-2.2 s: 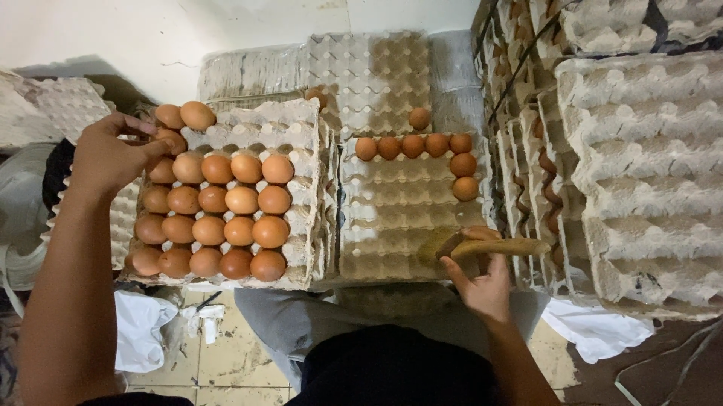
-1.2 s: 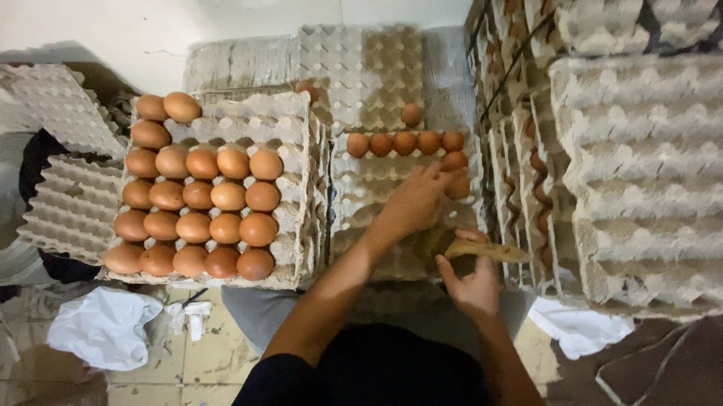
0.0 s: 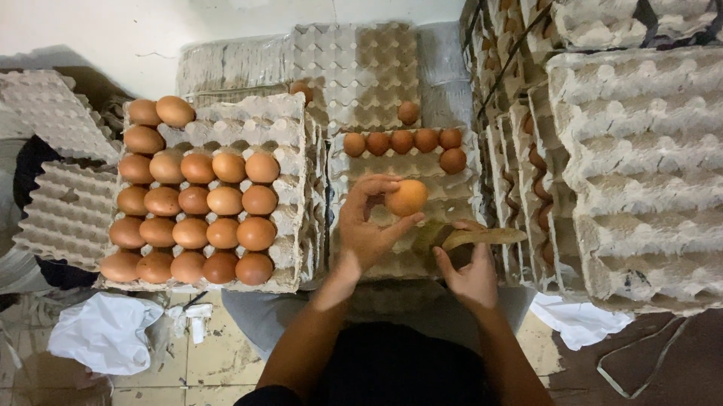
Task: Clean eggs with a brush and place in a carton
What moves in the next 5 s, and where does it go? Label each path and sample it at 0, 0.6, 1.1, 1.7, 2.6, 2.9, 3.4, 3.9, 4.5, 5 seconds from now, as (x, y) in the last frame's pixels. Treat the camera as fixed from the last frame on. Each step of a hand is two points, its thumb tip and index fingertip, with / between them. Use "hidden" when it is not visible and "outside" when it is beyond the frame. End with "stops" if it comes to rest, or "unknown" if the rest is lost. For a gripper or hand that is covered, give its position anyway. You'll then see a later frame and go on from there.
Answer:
wooden paintbrush: (465, 237) (511, 224) (488, 229) (475, 236) (464, 240) (462, 238) (476, 239) (444, 276) (492, 241) (497, 242)
brown egg: (407, 197) (410, 208) (405, 221) (401, 231) (397, 225) (394, 232) (394, 227) (396, 230) (401, 234) (406, 238)
left hand: (421, 215)/(395, 185) (422, 224)/(405, 188) (410, 236)/(416, 202) (411, 249)/(402, 217) (389, 233)/(402, 201) (388, 233)/(402, 210) (383, 225)/(398, 208) (384, 229)/(404, 216) (392, 233)/(408, 210) (412, 255)/(407, 222)
right hand: (437, 247)/(460, 225) (453, 233)/(498, 210) (437, 241)/(474, 214) (421, 246)/(459, 219) (419, 245)/(456, 222) (422, 241)/(453, 223) (428, 231)/(467, 217) (406, 284)/(422, 254) (442, 248)/(477, 224) (445, 253)/(483, 223)

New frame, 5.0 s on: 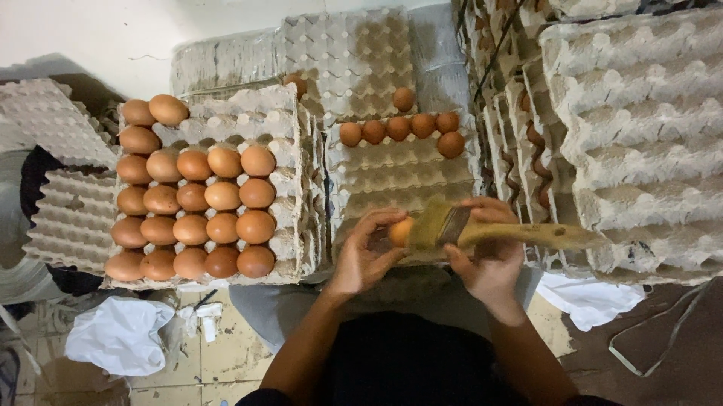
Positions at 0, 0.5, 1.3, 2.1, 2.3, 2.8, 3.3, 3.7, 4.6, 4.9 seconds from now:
wooden paintbrush: (491, 232) (483, 222) (468, 252) (461, 235) (458, 236) (458, 238) (456, 236) (462, 235) (462, 234) (457, 228)
brown egg: (402, 232) (400, 232) (397, 224) (154, 176) (139, 128) (158, 137) stops
brown egg: (398, 129) (398, 129) (398, 129) (398, 129) (398, 129) (398, 129) (398, 129) (398, 129) (407, 176) (406, 203)
left hand: (408, 249)/(402, 216) (407, 249)/(395, 216) (392, 223)/(402, 220) (163, 194)/(126, 165) (148, 145)/(132, 117) (162, 142)/(150, 130) (285, 264)/(282, 243) (399, 168)/(398, 138) (393, 159)/(406, 169) (415, 216)/(396, 183)
right hand: (440, 245)/(477, 214) (437, 230)/(471, 205) (423, 257)/(455, 236) (432, 242)/(450, 219) (428, 245)/(444, 222) (431, 246)/(445, 224) (431, 246)/(443, 225) (433, 243)/(446, 241) (431, 238)/(447, 223) (434, 234)/(456, 210)

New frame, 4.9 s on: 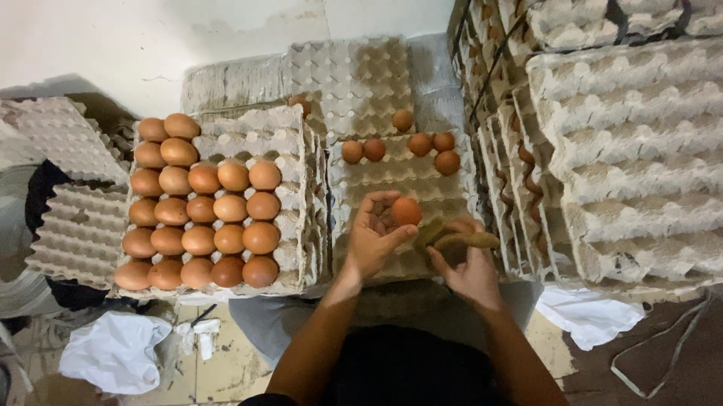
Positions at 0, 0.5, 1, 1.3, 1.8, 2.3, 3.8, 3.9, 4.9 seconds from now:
wooden paintbrush: (454, 239) (479, 239) (457, 260) (463, 254) (453, 265) (469, 244) (452, 278) (456, 260) (484, 279)
brown egg: (406, 212) (397, 232) (389, 234) (388, 238) (391, 245) (387, 245) (391, 246) (391, 252) (404, 255)
left hand: (414, 227)/(395, 197) (410, 249)/(398, 216) (399, 251)/(393, 222) (399, 252)/(392, 223) (392, 258)/(396, 234) (392, 257)/(391, 227) (380, 241)/(397, 228) (382, 241)/(401, 231) (410, 270)/(409, 237)
right hand: (432, 245)/(453, 222) (436, 241)/(467, 222) (413, 264)/(436, 236) (421, 257)/(443, 233) (412, 269)/(431, 261) (423, 248)/(448, 229) (411, 281)/(431, 261) (419, 261)/(443, 246) (432, 285)/(461, 264)

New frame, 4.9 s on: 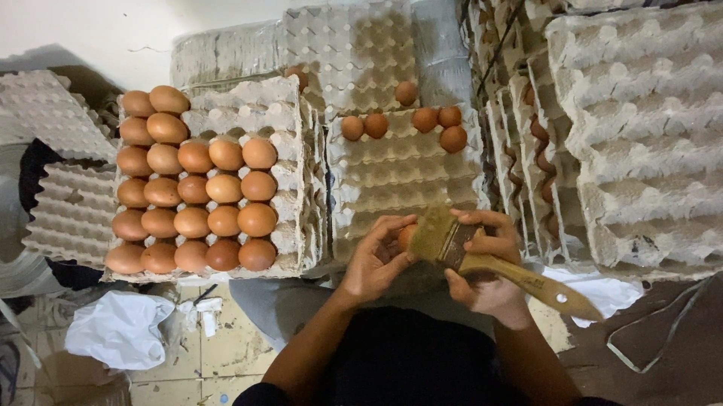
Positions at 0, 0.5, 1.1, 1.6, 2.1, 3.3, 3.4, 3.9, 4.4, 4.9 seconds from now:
wooden paintbrush: (491, 264) (481, 256) (484, 236) (467, 242) (465, 242) (466, 238) (468, 238) (465, 235) (487, 242) (458, 259)
brown egg: (408, 238) (399, 230) (387, 275) (176, 145) (187, 134) (194, 133) stops
brown egg: (453, 139) (453, 139) (453, 139) (453, 139) (453, 139) (453, 139) (455, 136) (428, 164) (392, 210) (392, 218)
left hand: (414, 254)/(413, 219) (400, 241)/(398, 212) (390, 292)/(390, 248) (190, 163)/(166, 133) (180, 142)/(187, 120) (449, 155)/(460, 132) (452, 148)/(457, 131) (417, 168)/(415, 151) (386, 229)/(384, 193) (380, 231)/(393, 206)
right hand: (436, 270)/(468, 249) (434, 259)/(466, 242) (443, 238)/(469, 222) (437, 248)/(452, 231) (437, 250)/(451, 233) (434, 244)/(446, 243) (437, 242)/(453, 226) (433, 239)/(447, 228) (443, 245)/(473, 222) (410, 264)/(441, 241)

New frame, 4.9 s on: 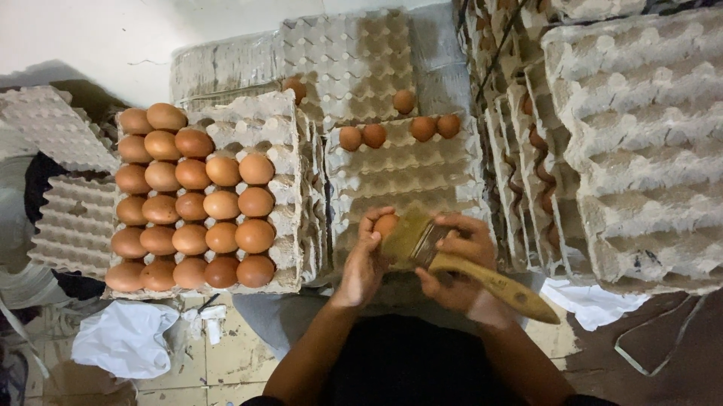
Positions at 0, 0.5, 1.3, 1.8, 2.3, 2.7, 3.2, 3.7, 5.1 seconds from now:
wooden paintbrush: (458, 264) (462, 253) (472, 252) (479, 262) (494, 264) (479, 261) (475, 253) (487, 250) (454, 243)
brown egg: (387, 228) (396, 233) (399, 233) (403, 237) (407, 232) (401, 229) (401, 234) (403, 238) (190, 169)
left hand: (379, 236)/(392, 210) (384, 237)/(398, 211) (386, 226)/(411, 221) (389, 233)/(411, 220) (401, 244)/(410, 218) (407, 243)/(400, 215) (408, 250)/(399, 220) (403, 248)/(396, 216) (198, 185)/(161, 150)
right hand: (410, 269)/(440, 247) (424, 254)/(455, 240) (433, 245)/(466, 238) (436, 259)/(470, 248) (442, 262)/(478, 246) (428, 263)/(458, 244) (432, 251)/(462, 236) (439, 249)/(469, 235) (429, 248)/(438, 246)

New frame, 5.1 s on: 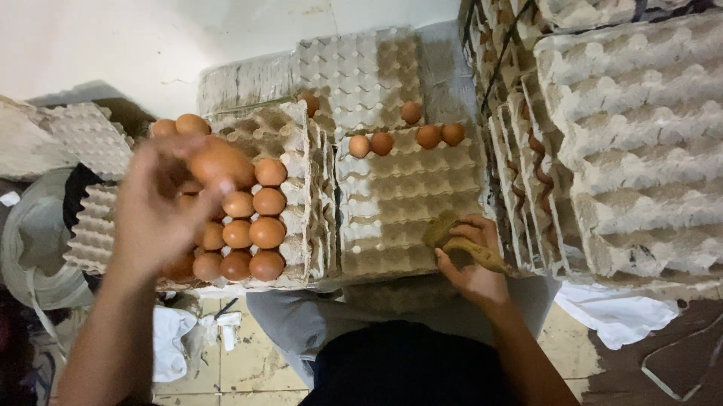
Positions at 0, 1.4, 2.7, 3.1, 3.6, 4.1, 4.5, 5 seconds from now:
wooden paintbrush: (463, 245) (463, 252) (471, 246) (488, 230) (494, 232) (487, 229) (475, 272) (463, 254)
brown egg: (219, 165) (248, 139) stops
brown egg: (381, 143) (381, 143) (408, 140) (410, 199) (403, 224) (402, 228) (402, 232) (400, 234)
left hand: (224, 181)/(194, 149) (241, 225)/(247, 214) (416, 143)/(408, 121) (420, 218)/(402, 182) (418, 244)/(404, 213) (409, 245)/(402, 211) (415, 248)/(409, 220) (414, 247)/(407, 222)
right hand: (439, 249)/(447, 247) (440, 256)/(448, 250) (446, 249)/(458, 255) (456, 237)/(485, 211) (446, 240)/(488, 216) (442, 236)/(476, 211) (427, 277)/(457, 252) (428, 256)/(455, 259)

